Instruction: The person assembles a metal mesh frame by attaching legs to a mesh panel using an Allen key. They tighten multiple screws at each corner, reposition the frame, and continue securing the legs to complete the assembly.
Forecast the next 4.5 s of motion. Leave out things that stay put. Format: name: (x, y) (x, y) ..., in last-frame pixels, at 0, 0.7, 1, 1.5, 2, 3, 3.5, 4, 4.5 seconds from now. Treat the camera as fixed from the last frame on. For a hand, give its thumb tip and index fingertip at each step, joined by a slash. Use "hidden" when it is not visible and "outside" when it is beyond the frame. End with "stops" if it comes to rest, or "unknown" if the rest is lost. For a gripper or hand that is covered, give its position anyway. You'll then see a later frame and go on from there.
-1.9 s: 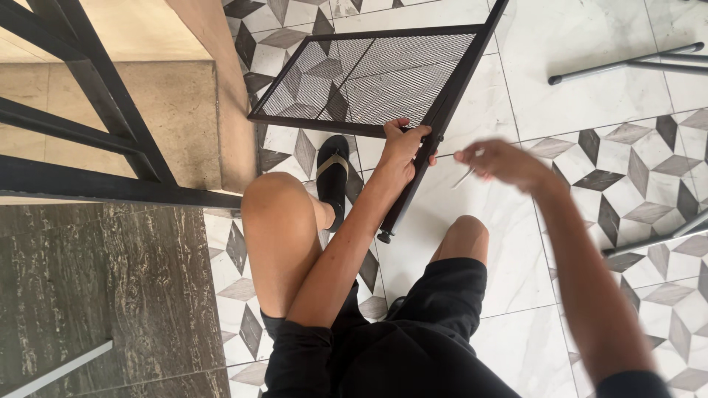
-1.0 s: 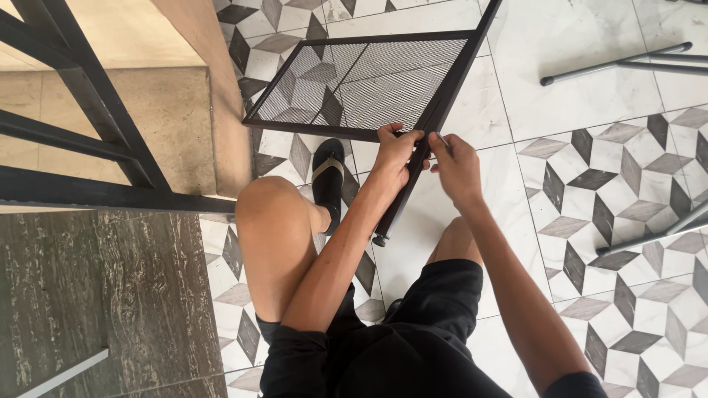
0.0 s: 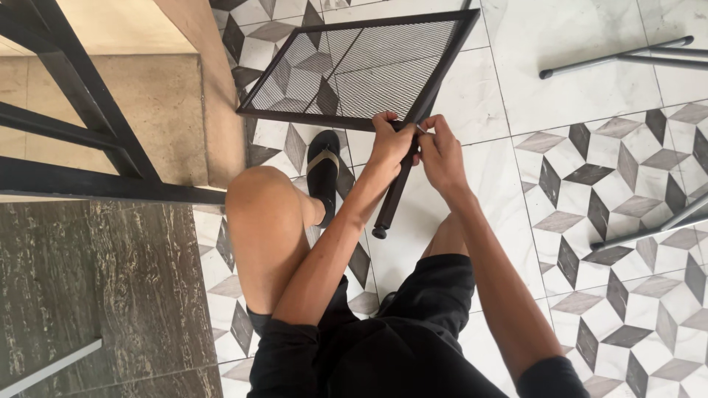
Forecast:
black metal mesh panel: (348, 71) (350, 73) (351, 73) (351, 75) (356, 78) (345, 13) outside hidden hidden
black metal leg: (428, 108) (426, 109) (426, 112) (426, 114) (458, 106) outside hidden hidden hidden
silver Allen key: (421, 129) (440, 130) (441, 139) (445, 141) hidden hidden hidden hidden hidden
left hand: (415, 128)/(396, 118) (416, 133)/(395, 122) (416, 132)/(395, 121) (398, 123)/(392, 125) (396, 122)/(358, 125) (374, 63)/(387, 59) outside unknown
right hand: (427, 138)/(423, 136) (433, 132)/(431, 142) (425, 131)/(420, 143) (424, 133)/(429, 144) (458, 143)/(448, 145) (505, 55)/(498, 71) unknown

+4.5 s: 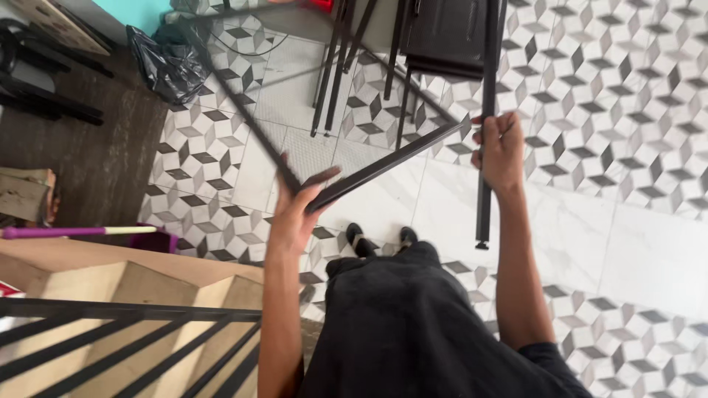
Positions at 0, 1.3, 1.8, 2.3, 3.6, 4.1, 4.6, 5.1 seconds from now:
black metal mesh panel: (315, 94) outside (446, 8) (448, 1) outside (442, 4) outside outside
black metal leg: (491, 77) outside (458, 5) outside outside outside outside outside
black metal leg: hidden (383, 50) (383, 50) (383, 50) (383, 50) (374, 46) (372, 26) (374, 4)
left hand: (315, 188)/(287, 152) (389, 70)/(378, 50) (384, 69)/(372, 62) (383, 77)/(379, 80) (384, 70)/(381, 79) (384, 63)/(373, 73) (392, 28)/(380, 17) (375, 15)/(369, 9)
right hand: (490, 117)/(497, 128) (496, 70)/(497, 76) (451, 71)/(455, 77) (444, 57)/(448, 62) (488, 40)/(492, 45) (490, 41)/(496, 46) (500, 28)/(504, 34) (502, 33)/(507, 39)

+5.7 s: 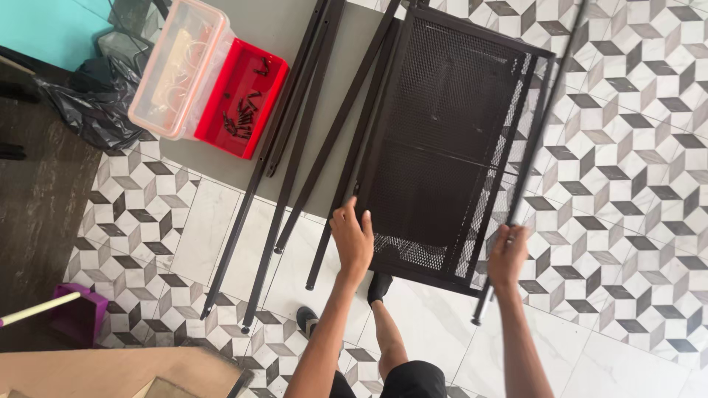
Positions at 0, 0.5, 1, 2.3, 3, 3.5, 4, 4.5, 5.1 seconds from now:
black metal mesh panel: (451, 149) (447, 155) (436, 177) stops
black metal leg: (534, 144) (527, 161) (447, 195) (167, 249) (115, 211) (235, 208) (262, 192) (289, 197) (289, 197)
silver Allen key: hidden hidden hidden hidden (134, 256) (147, 255) (158, 254) (167, 254) (163, 240)
left hand: (368, 213)/(355, 198) (364, 210)/(346, 199) (368, 264)/(369, 252) (182, 328)/(184, 312) (153, 311)/(158, 304) (221, 328)/(219, 316) (261, 310)/(256, 302) (268, 299)/(258, 281) (250, 328)/(211, 302)
right hand: (503, 228)/(504, 235) (498, 231)/(501, 240) (419, 267)/(421, 277) (190, 316)/(208, 317) (252, 184)/(258, 196) (230, 261)/(253, 256) (264, 246)/(282, 240) (267, 215)/(280, 215) (240, 199)/(244, 192)

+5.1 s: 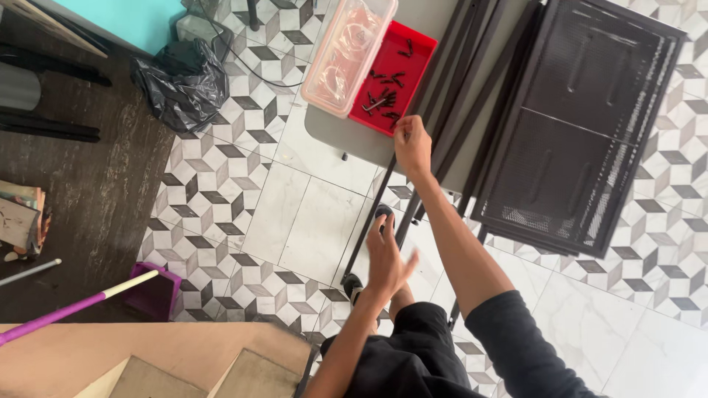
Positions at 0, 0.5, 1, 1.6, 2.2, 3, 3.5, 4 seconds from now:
black metal mesh panel: (580, 125) (580, 125) (580, 125) (580, 125) (580, 125) (595, 123) (633, 121) (490, 142)
left hand: (414, 250)/(389, 219) outside (396, 274)/(394, 267) (400, 282)/(392, 280) (438, 257)/(435, 257) (471, 219)/(457, 213) (490, 248)/(478, 246) (480, 331)/(422, 289)
right hand: (399, 130)/(402, 124) (419, 209)/(416, 204) outside/(408, 363) outside (536, 285)/(535, 273) (617, 234)/(603, 247) (662, 247)/(637, 263) (586, 223)/(567, 245)

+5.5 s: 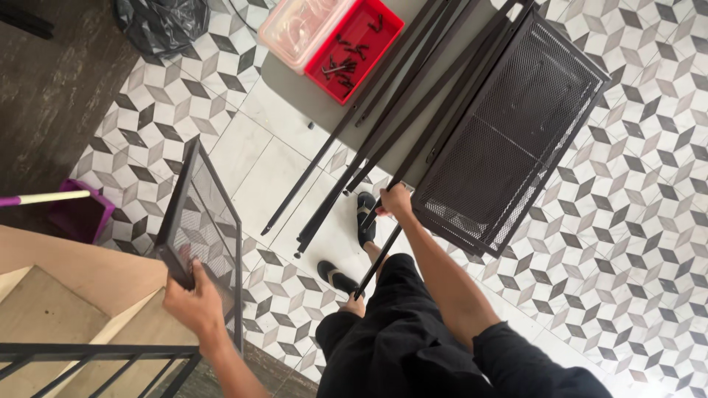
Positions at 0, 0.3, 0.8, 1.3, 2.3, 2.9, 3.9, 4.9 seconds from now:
black metal mesh panel: (205, 243) (235, 246) (229, 300) outside (184, 267) (178, 190) (182, 205) (130, 326)
black metal leg: (442, 116) (447, 119) (407, 109) (228, 247) (191, 187) (188, 144) (192, 171) (171, 185)
left hand: (195, 260)/(187, 253) (207, 258)/(194, 260) (220, 255)/(195, 255) (237, 314)/(221, 303) (216, 227)/(200, 218) (222, 223)/(215, 227) (225, 240)/(220, 246) (221, 299)/(217, 298)
right hand: (381, 188)/(387, 197) (386, 188)/(390, 191) (354, 209)/(361, 206) (267, 341)/(271, 327) (360, 180)/(355, 177) (369, 98)/(367, 86) (370, 97)/(379, 85) (304, 185)/(302, 184)

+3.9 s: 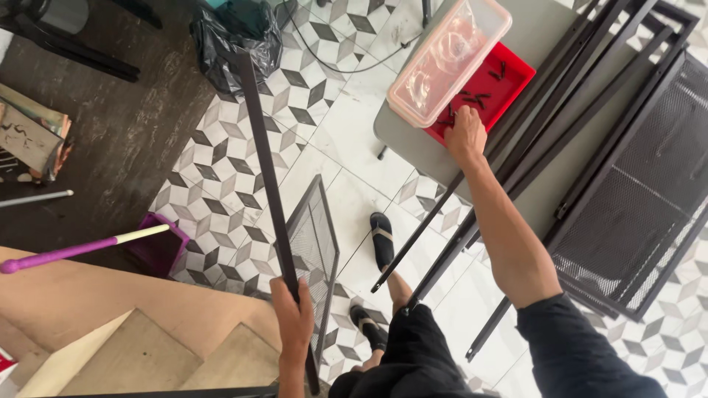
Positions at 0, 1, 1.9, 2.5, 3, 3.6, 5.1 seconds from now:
black metal mesh panel: (310, 265) (284, 323) outside (208, 314) (229, 260) (261, 254) (267, 269)
black metal leg: (274, 205) (254, 229) (250, 288) (254, 156) (285, 186) (313, 205) hidden
left hand: (304, 280)/(297, 285) (304, 348)/(296, 344) outside (188, 308)/(182, 303) (224, 260)/(199, 253) (246, 272)/(225, 274) (298, 272)/(288, 261)
right hand: (450, 130)/(461, 119) (391, 226)/(388, 224) (236, 263)/(224, 270) (261, 173)/(251, 179) (286, 192)/(289, 192) (317, 208)/(315, 209) unknown

